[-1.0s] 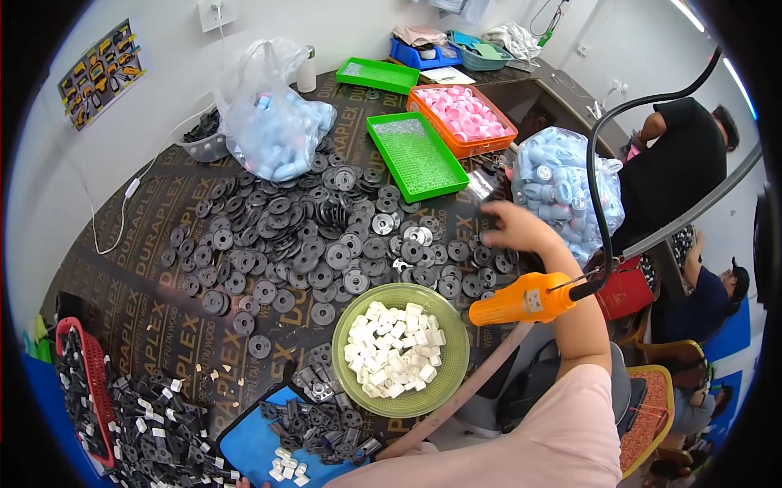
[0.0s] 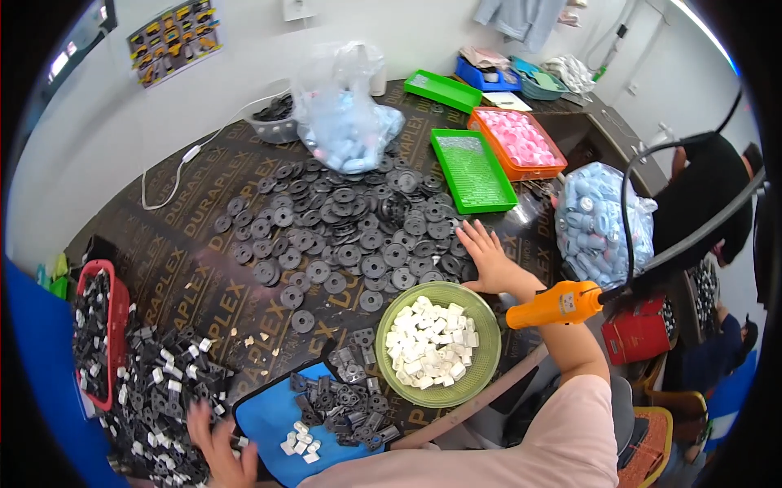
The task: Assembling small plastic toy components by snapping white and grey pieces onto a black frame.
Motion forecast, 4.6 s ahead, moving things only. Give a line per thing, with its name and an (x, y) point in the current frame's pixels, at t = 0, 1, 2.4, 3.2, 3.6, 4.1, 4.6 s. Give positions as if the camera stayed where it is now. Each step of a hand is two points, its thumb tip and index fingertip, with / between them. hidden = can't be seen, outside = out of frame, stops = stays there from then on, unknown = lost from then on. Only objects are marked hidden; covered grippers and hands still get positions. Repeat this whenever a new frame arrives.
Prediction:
green rectangular tray of small metal parts: (472, 170) (472, 170) (479, 167) (505, 208) (500, 211) stops
pile of dark grey plastic discs: (360, 232) (369, 207) (373, 219) (395, 220) (373, 216) stops
blue mat with black edging: (299, 427) (299, 427) (299, 427) (299, 427) (299, 427) (309, 431) (315, 422)
bunch of grey plastic plates: (348, 403) (348, 403) (348, 403) (348, 403) (348, 403) (343, 400) (360, 364)
left hand: (247, 443)/(224, 421) (376, 264)/(350, 204) (282, 180)/(266, 177) (340, 218)/(314, 199) (297, 266)/(287, 235) (326, 446)/(295, 414) (319, 453)/(293, 426)
right hand: (462, 291)/(459, 230) (414, 264)/(403, 206) (514, 216)/(517, 204) (551, 253)/(542, 240) (574, 303)/(585, 288) (386, 440)/(376, 430) (342, 407)/(331, 392)

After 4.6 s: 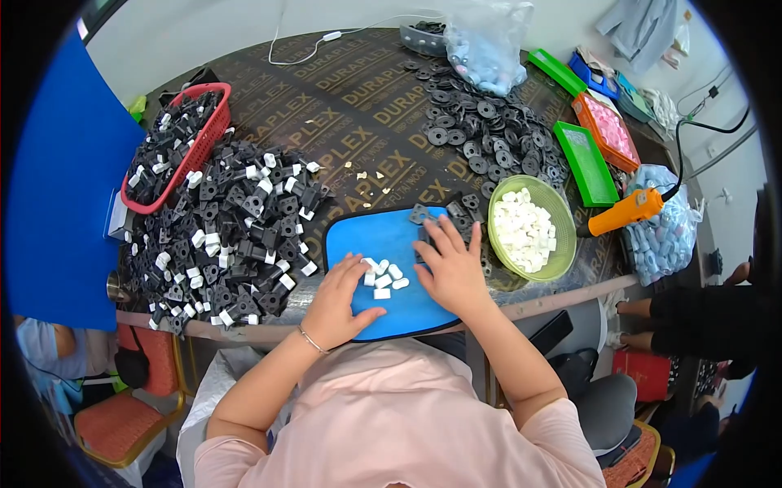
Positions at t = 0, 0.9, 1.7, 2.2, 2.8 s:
pile of black and white assembled parts: (230, 238) (215, 237) (199, 217) (198, 209) (216, 204)
left hand: (381, 309)/(368, 270) (329, 242)/(330, 215) (295, 184)/(293, 165) (325, 168)/(326, 144) (276, 213)/(267, 182)
right hand: (421, 269)/(419, 247) (432, 285)/(426, 261) (436, 290)/(432, 269) (413, 279)/(418, 252) (683, 378)/(665, 373)

